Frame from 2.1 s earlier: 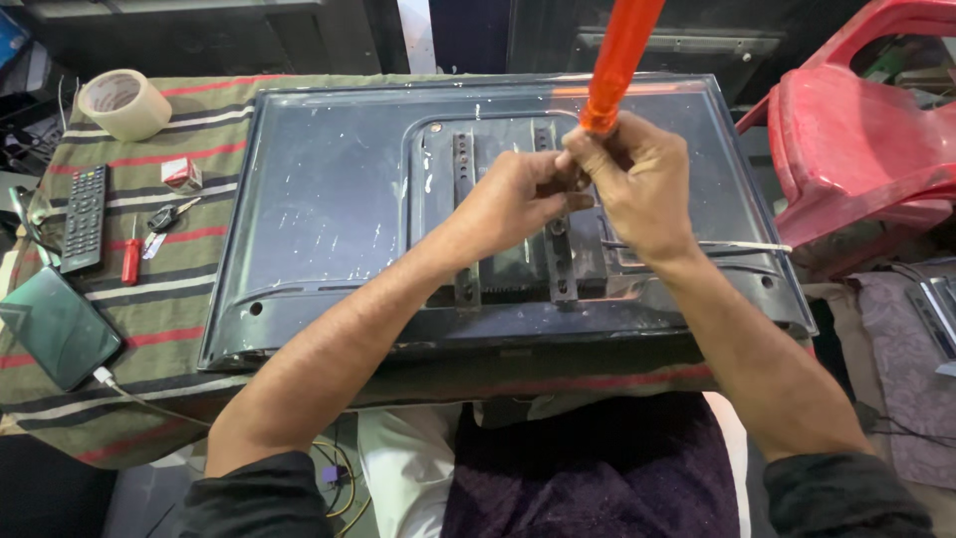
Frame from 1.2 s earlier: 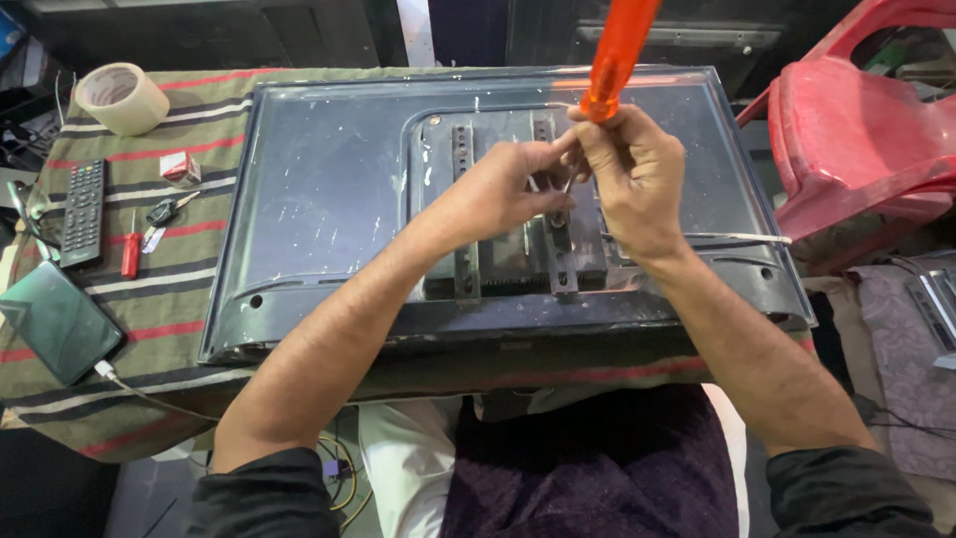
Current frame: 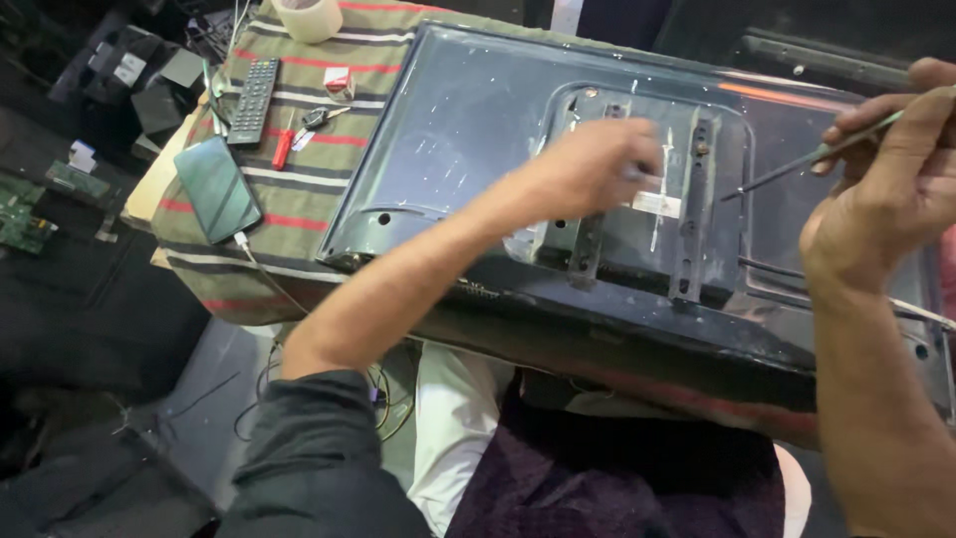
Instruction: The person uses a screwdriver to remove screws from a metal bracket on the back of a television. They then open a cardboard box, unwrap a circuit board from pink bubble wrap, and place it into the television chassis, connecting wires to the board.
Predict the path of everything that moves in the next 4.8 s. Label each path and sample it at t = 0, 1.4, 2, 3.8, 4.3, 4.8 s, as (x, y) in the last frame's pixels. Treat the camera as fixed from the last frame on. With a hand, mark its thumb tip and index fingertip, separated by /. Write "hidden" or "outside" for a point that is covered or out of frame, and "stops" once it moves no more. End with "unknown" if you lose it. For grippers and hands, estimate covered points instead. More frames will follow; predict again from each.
large orange-handled screwdriver: (911, 114) outside outside hidden hidden outside
left hand: (652, 185)/(647, 178) (583, 17)/(575, 12) (564, 29)/(568, 18) (563, 21)/(547, 19) outside outside/(536, 2)
right hand: (924, 109)/(894, 89) outside outside unknown

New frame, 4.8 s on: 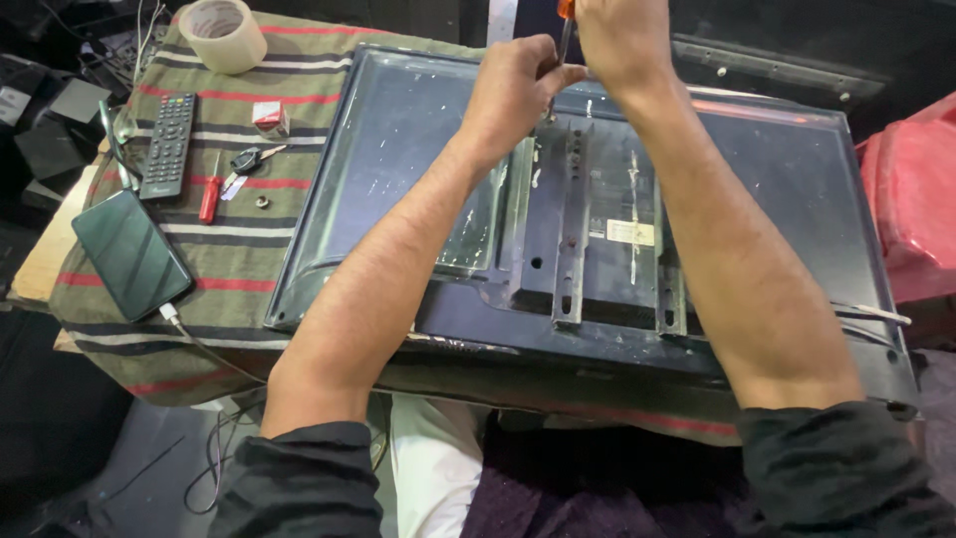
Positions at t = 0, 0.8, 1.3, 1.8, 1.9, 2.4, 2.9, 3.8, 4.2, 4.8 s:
large orange-handled screwdriver: (568, 10) (583, 17) (582, 14) (592, 7) (596, 6) (602, 13) (611, 14) (606, 162) (600, 182) (616, 253)
left hand: (579, 72)/(546, 84) (578, 85)/(568, 89) (567, 91)/(567, 79) (569, 84)/(559, 81) (570, 81)/(561, 77) (560, 98)/(565, 80) (501, 108)/(500, 104) (438, 193)/(431, 191) (564, 274)/(551, 267) (561, 286)/(549, 276)
right hand: outside/(573, 3) (562, 19)/(560, 34) (562, 17)/(559, 24) (564, 14)/(570, 17) (568, 8)/(568, 16) outside outside (571, 157)/(572, 122) (564, 192)/(571, 163) (697, 117)/(636, 153)

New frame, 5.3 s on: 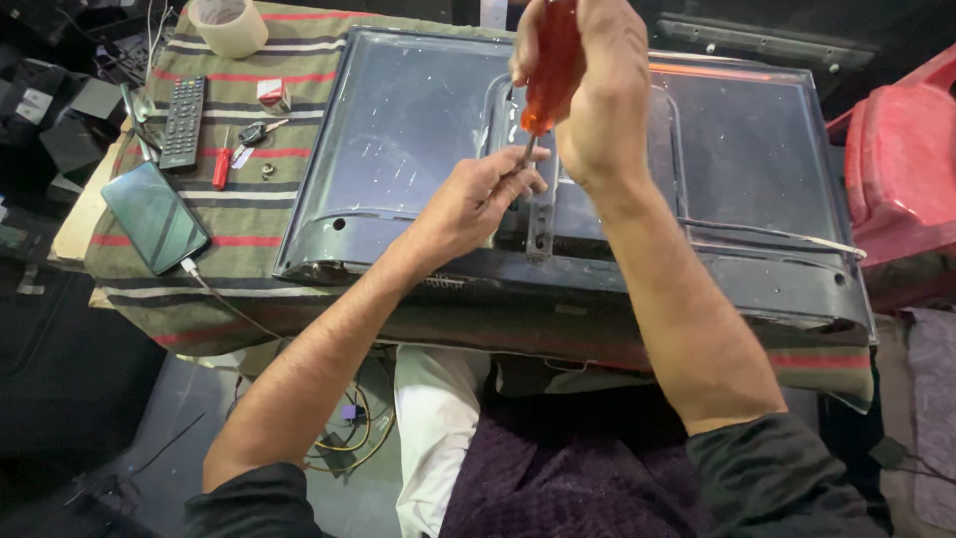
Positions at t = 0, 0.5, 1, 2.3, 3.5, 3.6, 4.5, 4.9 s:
large orange-handled screwdriver: (536, 120) (530, 118) (542, 106) (527, 125) (566, 79) (569, 75) (738, 86) (801, 68)
left hand: (529, 178)/(541, 161) (541, 180)/(515, 180) (535, 178)/(539, 151) (522, 194)/(527, 163) (509, 193)/(517, 183) (513, 204)/(517, 185) (257, 168)/(252, 162) (507, 189)/(468, 128)
right hand: outside/(535, 28) (544, 40)/(514, 25) (520, 115)/(521, 79) (513, 154)/(509, 146) (543, 105)/(528, 96) (544, 100)/(529, 91) (733, 101)/(714, 123) (791, 84)/(771, 93)

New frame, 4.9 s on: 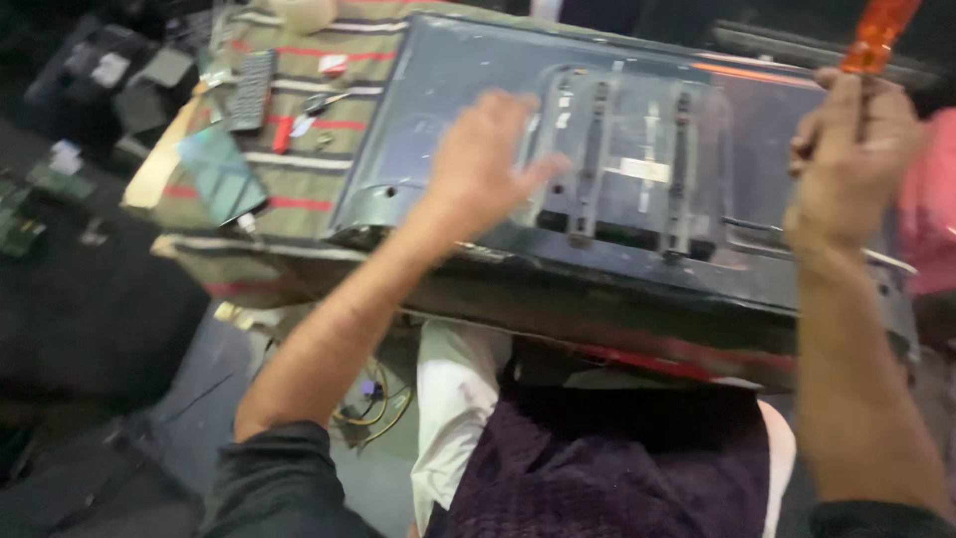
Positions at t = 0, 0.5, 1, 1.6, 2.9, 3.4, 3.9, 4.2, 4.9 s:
large orange-handled screwdriver: (862, 63) (904, 94) (853, 134) (816, 122) (780, 130) (778, 129) (774, 130) (768, 138) (781, 135)
perforated metal bracket: (683, 169) (690, 175) (660, 158) (662, 154) (670, 144) stops
left hand: (555, 165)/(523, 105) (705, 284)/(670, 166) (629, 235)/(655, 190) (665, 208)/(675, 194) (732, 199)/(709, 190) (727, 196)/(714, 191) (731, 197)/(705, 194) (726, 200)/(697, 198) (741, 190)/(746, 183)
right hand: (850, 78)/(828, 87) (894, 81)/(926, 54) (932, 68)/(917, 64) (875, 67)/(871, 52) (931, 26)/(862, 43) (913, 32)/(861, 44) (882, 41)/(856, 41) (935, 6)/(831, 56) (906, 15)/(857, 37)

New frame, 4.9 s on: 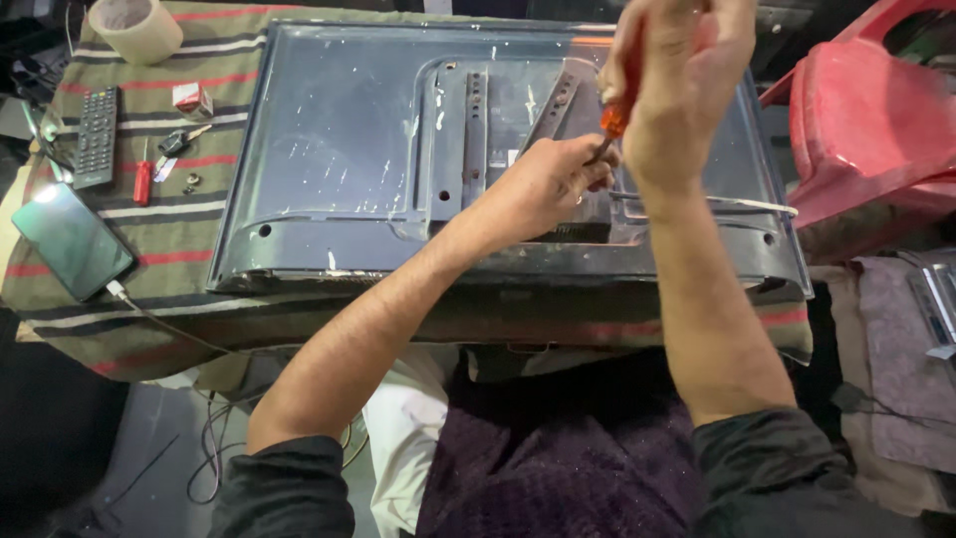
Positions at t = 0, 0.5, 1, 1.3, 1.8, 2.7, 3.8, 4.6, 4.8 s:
large orange-handled screwdriver: (614, 120) (623, 114) (617, 122) (611, 123) (617, 116) (621, 115) (622, 123) (679, 67) (676, 73)
left hand: (608, 171)/(613, 162) (619, 166)/(598, 165) (610, 163)/(606, 156) (608, 165)/(615, 157) (614, 165)/(601, 163) (603, 176)/(596, 163) (590, 184)/(605, 164) (589, 175)/(597, 167) (582, 178)/(596, 168)
right hand: outside/(661, 11) outside/(676, 6) outside/(660, 17) (683, 8)/(659, 6) outside/(669, 13) (588, 111)/(612, 76) (601, 138)/(599, 131) (659, 81)/(642, 73) (655, 87)/(640, 81)

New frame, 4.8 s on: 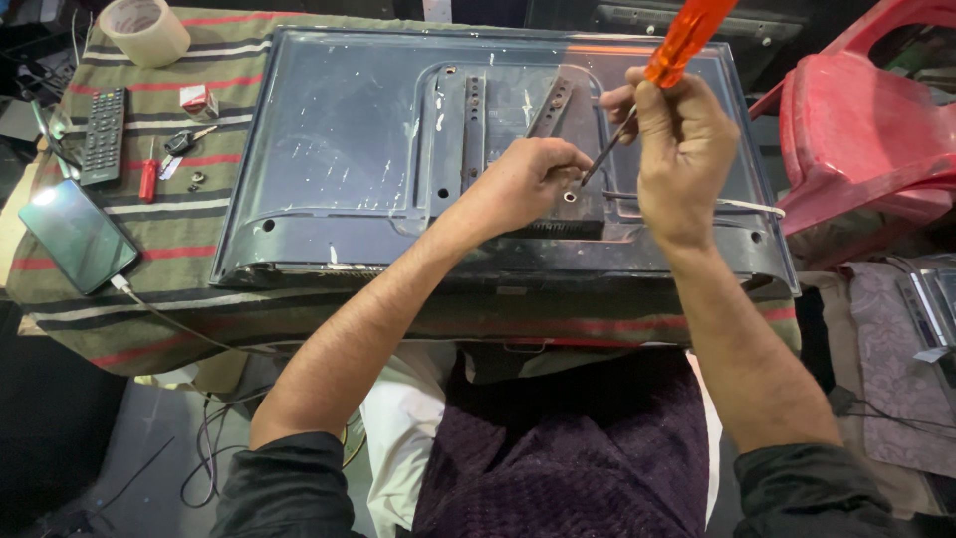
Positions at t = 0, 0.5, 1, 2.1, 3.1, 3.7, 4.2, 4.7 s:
large orange-handled screwdriver: (662, 73) (644, 86) (636, 119) (693, 83) (471, 96) (209, 88) (178, 110) hidden
dark gray TV back cover panel: (517, 148) (517, 148) (516, 150) (505, 86) (73, 88) (101, 107) (104, 118) hidden
perforated metal bracket: (539, 131) (539, 131) (539, 131) (516, 80) (10, 80) (7, 79) (27, 96) hidden
left hand: (576, 174)/(589, 165) (559, 160)/(566, 145) (495, 158)/(425, 94) (455, 101)/(441, 82) (31, 95)/outside (76, 98)/(20, 47) (83, 101)/(36, 64) (388, 263)/(389, 231)
right hand: (642, 86)/(629, 81) (627, 99)/(614, 96) (637, 128)/(627, 142) (690, 97)/(668, 112) (479, 119)/(475, 123) (187, 118)/(209, 133) (229, 174)/(238, 165) (785, 407)/(777, 400)

